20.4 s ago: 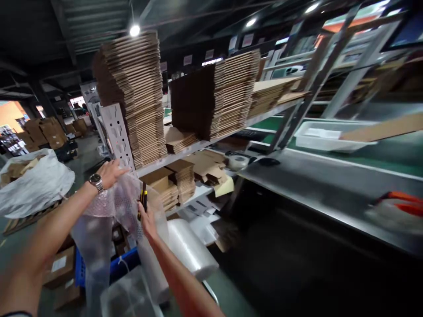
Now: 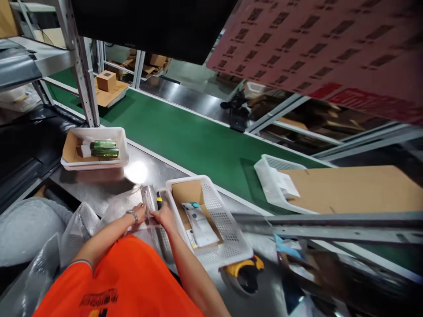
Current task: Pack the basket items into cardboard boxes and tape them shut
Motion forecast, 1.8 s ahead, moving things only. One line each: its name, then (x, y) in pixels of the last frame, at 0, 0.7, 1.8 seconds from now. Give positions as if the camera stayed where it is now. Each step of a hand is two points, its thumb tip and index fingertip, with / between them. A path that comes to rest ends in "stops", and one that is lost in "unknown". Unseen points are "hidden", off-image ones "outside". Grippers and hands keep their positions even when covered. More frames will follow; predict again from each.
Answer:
yellow and black utility knife: (159, 201) (158, 201) (153, 261)
dark reddish item in clear packaging: (149, 201) (149, 199) (160, 200)
left hand: (145, 216)/(147, 209) (122, 209)/(127, 196) (115, 220)/(126, 197)
right hand: (150, 212)/(157, 203) (154, 210)/(159, 198) (152, 278)/(146, 260)

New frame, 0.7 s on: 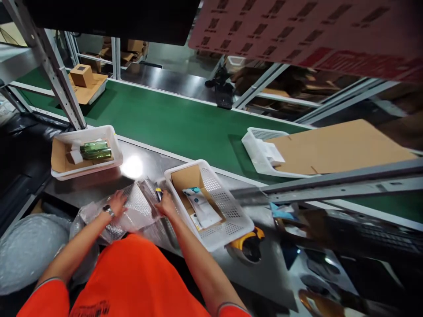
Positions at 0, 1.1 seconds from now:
yellow and black utility knife: (159, 195) (164, 255)
dark reddish item in clear packaging: (150, 195) (160, 193)
left hand: (124, 210)/(128, 196) (120, 222)/(127, 196)
right hand: (157, 204)/(159, 191) (166, 272)/(157, 255)

